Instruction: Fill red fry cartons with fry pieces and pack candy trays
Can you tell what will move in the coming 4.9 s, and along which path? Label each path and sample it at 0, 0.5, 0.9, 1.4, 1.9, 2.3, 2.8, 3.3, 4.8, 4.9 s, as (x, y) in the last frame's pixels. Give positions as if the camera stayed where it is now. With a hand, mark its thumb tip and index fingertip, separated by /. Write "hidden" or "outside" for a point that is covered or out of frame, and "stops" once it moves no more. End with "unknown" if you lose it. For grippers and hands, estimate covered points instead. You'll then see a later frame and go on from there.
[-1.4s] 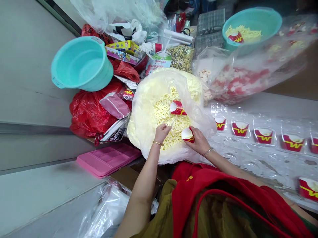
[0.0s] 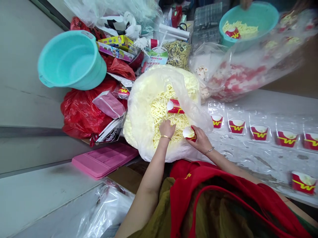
red fry carton: (189, 134) (189, 132) (187, 134) (201, 138) (252, 161) (283, 172) (280, 173) hidden (275, 178) (275, 178)
red fry carton: (173, 106) (173, 106) (173, 106) (173, 106) (173, 106) (173, 106) (173, 106) (173, 106) (188, 140) (193, 141)
left hand: (175, 125)/(174, 123) (172, 124)/(170, 125) (184, 129)/(183, 128) (203, 141)/(204, 139) (255, 165)/(254, 167) (290, 175)/(285, 176) (293, 179)/(289, 177) (182, 121)/(181, 120) (181, 135)/(182, 134) (178, 135)/(179, 132)
right hand: (187, 139)/(191, 126) (187, 138)/(191, 125) (184, 139)/(187, 126) (200, 141)/(201, 129) (253, 165)/(262, 155) (282, 183)/(299, 183) (284, 179)/(286, 177) unknown

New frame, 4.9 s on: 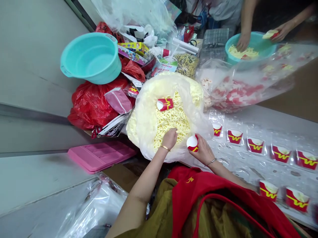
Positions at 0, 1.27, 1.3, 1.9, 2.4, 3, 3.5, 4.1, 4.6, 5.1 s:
red fry carton: (193, 143) (186, 136) (186, 136) (186, 138) (189, 139) (193, 139) (187, 135) (192, 141) (192, 137) (189, 136)
bunch of pale yellow fry pieces: (176, 132) (184, 134) (184, 134) (184, 136) hidden hidden hidden hidden hidden hidden
left hand: (180, 136)/(181, 134) (184, 134)/(183, 134) (183, 133)/(183, 133) (185, 138)/(183, 137) (188, 138)/(190, 137) (182, 128)/(181, 125) (181, 136)/(180, 135) (190, 140)/(191, 143) (177, 123)/(178, 118) (177, 127)/(174, 130)
right hand: (189, 148)/(195, 133) (184, 141)/(188, 128) (184, 142)/(188, 128) (183, 144)/(187, 130) (186, 144)/(188, 132) (190, 143)/(195, 130) (185, 141)/(190, 128) (189, 143)/(188, 132) (189, 141)/(195, 129) (186, 140)/(192, 128)

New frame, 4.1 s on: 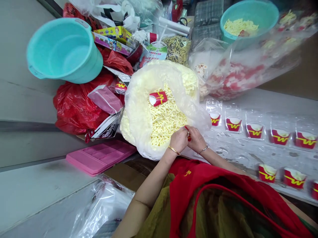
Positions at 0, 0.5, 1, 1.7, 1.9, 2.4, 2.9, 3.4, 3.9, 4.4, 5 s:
red fry carton: (188, 135) (189, 131) (186, 130) (194, 136) (200, 142) (244, 158) (256, 164) (249, 166) (247, 163) (246, 165) (244, 164)
left hand: (187, 135)/(188, 137) (172, 118)/(173, 112) (172, 123)/(169, 126) (194, 139)/(194, 139) (200, 140)/(199, 135) (245, 167)/(242, 167) (251, 165)/(250, 165) (246, 167)/(247, 166) (243, 164)/(245, 163) (191, 127)/(191, 128) (155, 97)/(148, 98)
right hand: (186, 138)/(184, 126) (186, 135)/(191, 122) (183, 135)/(187, 121) (192, 137)/(190, 126) (197, 144)/(198, 131) (241, 163)/(242, 153) unknown

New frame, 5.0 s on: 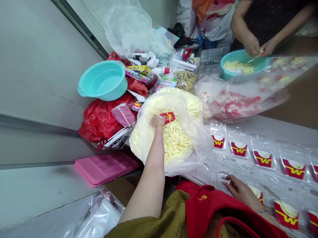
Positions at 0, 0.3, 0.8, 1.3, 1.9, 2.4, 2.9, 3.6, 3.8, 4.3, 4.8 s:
red fry carton: (167, 118) (168, 119) (164, 117) (198, 161) (197, 158) (188, 152) (194, 155) (193, 151) (190, 151) (190, 150) (195, 152)
bunch of pale yellow fry pieces: hidden hidden hidden hidden (168, 140) (184, 147) (193, 153) hidden hidden hidden hidden
left hand: (165, 116)/(159, 116) (165, 121)/(161, 120) (157, 119)/(156, 118) (191, 154)/(190, 153) (172, 142)/(171, 140) (187, 150)/(186, 147) (192, 154)/(195, 153) (175, 140)/(173, 143) (177, 141)/(175, 143) (189, 150)/(189, 151) (181, 145)/(178, 144)
right hand: (224, 183)/(226, 181) (222, 180)/(222, 177) (221, 178)/(221, 175) (196, 167)/(201, 150) (194, 166)/(198, 149) (186, 158)/(189, 143) (191, 159)/(193, 146) (191, 158)/(195, 144) (187, 156)/(192, 143) (189, 156)/(190, 143) (193, 157)/(198, 144)

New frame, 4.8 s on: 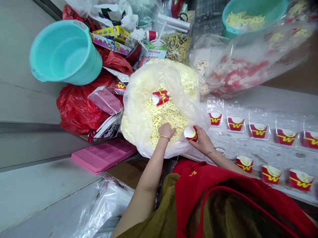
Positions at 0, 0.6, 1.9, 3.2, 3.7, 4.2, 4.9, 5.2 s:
red fry carton: (191, 134) (187, 132) (187, 132) (225, 153) (230, 158) (222, 154) stops
red fry carton: (160, 98) (160, 98) (160, 98) (160, 98) (160, 98) (159, 98) (153, 97) (174, 125)
left hand: (175, 128)/(172, 127) (171, 126)/(167, 128) (184, 132)/(185, 131) (226, 157)/(225, 158) (227, 158)/(229, 156) (154, 103)/(151, 101) (148, 99)/(146, 101) (167, 124)/(164, 125)
right hand: (189, 139)/(193, 126) (185, 139)/(188, 125) (185, 138)/(187, 125) (226, 163)/(227, 166) (225, 163)/(225, 167) unknown

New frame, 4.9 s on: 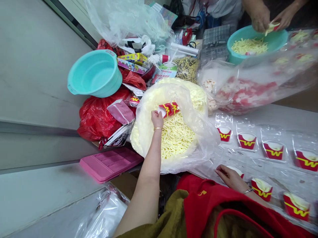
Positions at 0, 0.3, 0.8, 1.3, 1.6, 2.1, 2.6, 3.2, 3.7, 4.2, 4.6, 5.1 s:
red fry carton: (164, 110) (183, 138) (205, 155) (197, 152) (189, 147) (193, 150) (197, 153) (192, 149) (192, 150) (193, 149) (190, 146) (193, 152)
bunch of pale yellow fry pieces: hidden hidden hidden (172, 136) (182, 141) hidden hidden hidden hidden hidden hidden hidden
left hand: (159, 112)/(158, 113) (176, 136)/(173, 137) (187, 140)/(185, 136) (177, 138)/(174, 137) (185, 145)/(184, 143) (191, 150)/(192, 152) (179, 136)/(176, 136) (181, 142)/(179, 143) (190, 150)/(191, 152) (169, 138)/(169, 137) (179, 140)/(176, 140) (190, 151)/(191, 154)
right hand: (216, 170)/(217, 174) (203, 164)/(204, 151) (200, 162)/(207, 145) (193, 159)/(198, 143) (186, 153)/(189, 139) (191, 156)/(191, 144) (195, 159)/(198, 144) (189, 155)/(192, 141) (190, 155)/(189, 143) (191, 155)/(194, 142) (187, 152)/(191, 139) (189, 156)/(189, 144)

